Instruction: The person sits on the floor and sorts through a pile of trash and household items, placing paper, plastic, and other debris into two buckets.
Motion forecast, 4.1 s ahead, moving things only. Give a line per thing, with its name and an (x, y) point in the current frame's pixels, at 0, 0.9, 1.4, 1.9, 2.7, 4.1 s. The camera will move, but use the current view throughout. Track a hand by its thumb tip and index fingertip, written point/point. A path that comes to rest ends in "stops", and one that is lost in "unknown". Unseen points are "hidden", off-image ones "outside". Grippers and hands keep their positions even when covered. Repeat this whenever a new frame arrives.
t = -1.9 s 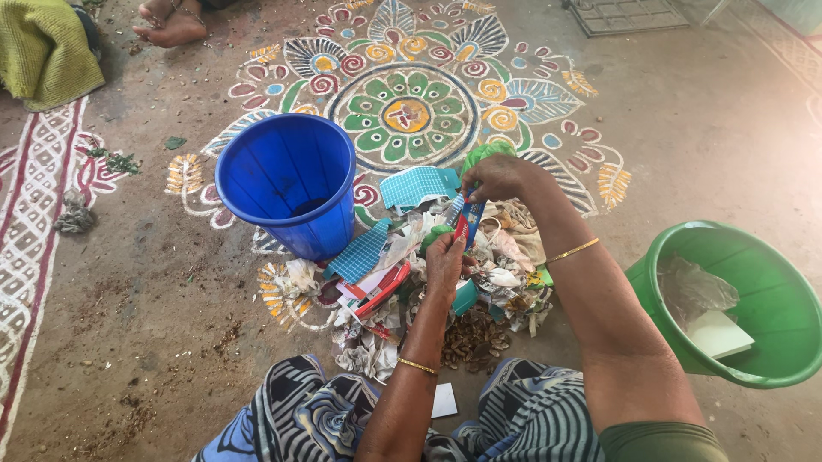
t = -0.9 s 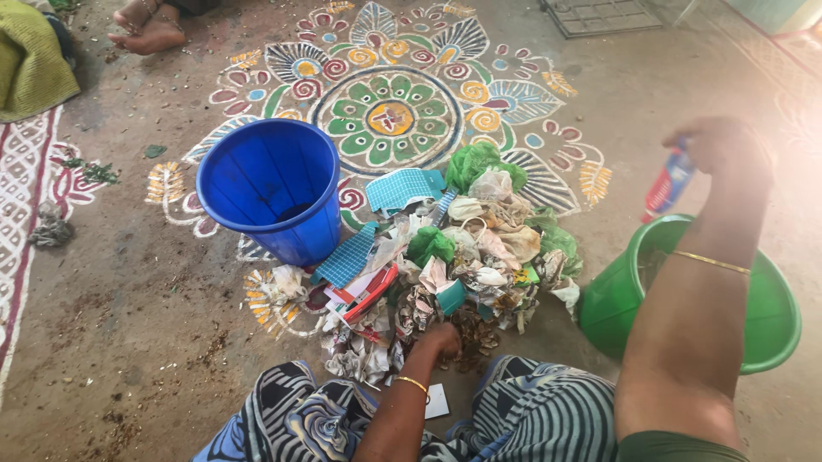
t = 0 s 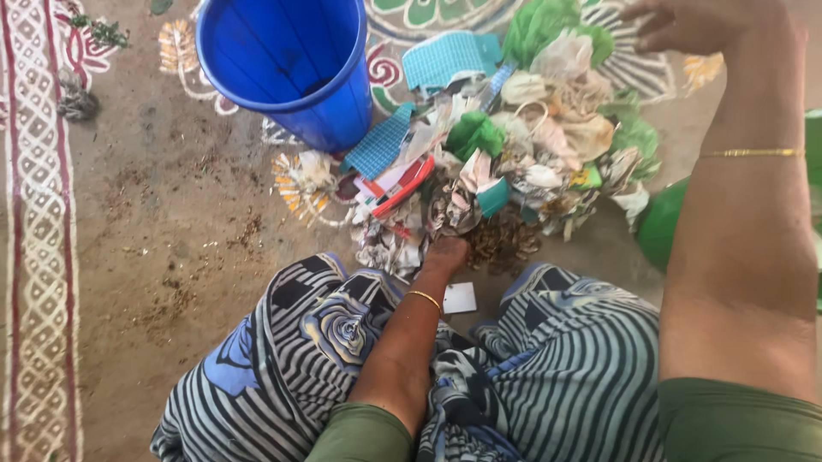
small white printed card: (459, 298) (418, 305) (501, 240) (502, 139) (475, 123) (496, 110)
left hand: (461, 259)/(464, 256) (472, 290)/(478, 280) (493, 232)/(490, 224) (486, 149)/(490, 148) (476, 134)/(464, 123) (490, 127)/(489, 118)

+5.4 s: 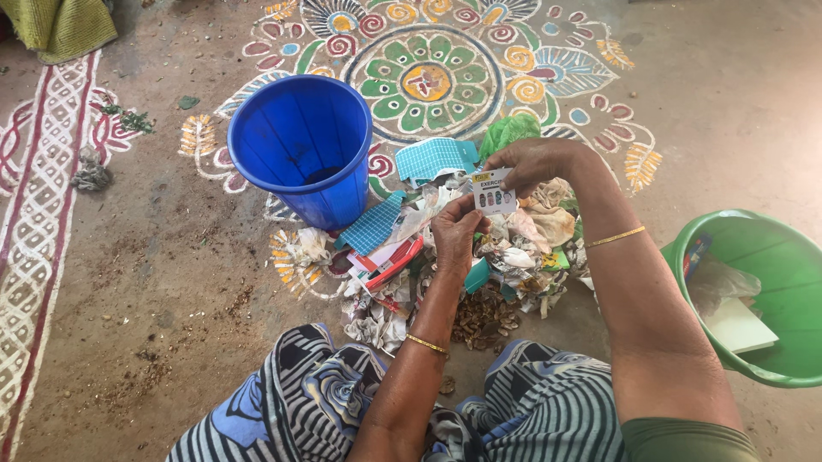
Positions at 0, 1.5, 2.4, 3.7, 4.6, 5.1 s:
small white printed card: (493, 191) (503, 189) (504, 188) (544, 166) (718, 272) (718, 272)
flattened red and white LCD panel box: (393, 263) (393, 263) (393, 263) (393, 263) (391, 255) (431, 194)
left hand: (478, 211)/(478, 196) (485, 204)/(485, 192) (486, 203)/(484, 195) (442, 215)/(444, 207) (413, 248)/(409, 238) (432, 197)/(425, 198)
right hand: (505, 188)/(482, 180) (503, 175)/(487, 174) (506, 182)/(486, 174) (554, 159)/(547, 160) (647, 155)/(650, 125) (501, 172)/(484, 143)

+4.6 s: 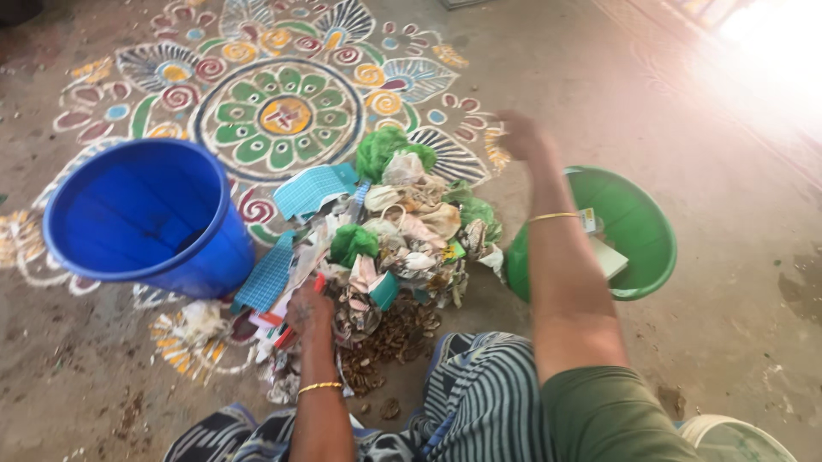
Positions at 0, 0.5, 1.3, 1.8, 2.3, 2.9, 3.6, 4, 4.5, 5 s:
flattened red and white LCD panel box: (298, 312) (315, 242) (360, 257) (371, 256) (320, 198) (319, 225) (314, 210) (324, 211) (337, 212) (339, 213)
left hand: (322, 295)/(315, 286) (320, 241)/(314, 243) (329, 233)/(332, 220) (321, 230)/(313, 222) (322, 226)/(305, 220) (301, 231)/(304, 225) (318, 232)/(304, 221) (343, 236)/(314, 215) (348, 238)/(317, 217) (348, 241)/(314, 221)
right hand: (500, 147)/(494, 121) (378, 198)/(355, 175) (381, 218)/(363, 205) (378, 215)/(371, 208) (351, 195)/(347, 183) (339, 204)/(328, 195) (361, 200)/(333, 175) (358, 183)/(354, 141) (363, 153)/(363, 141) (369, 156)/(366, 144)

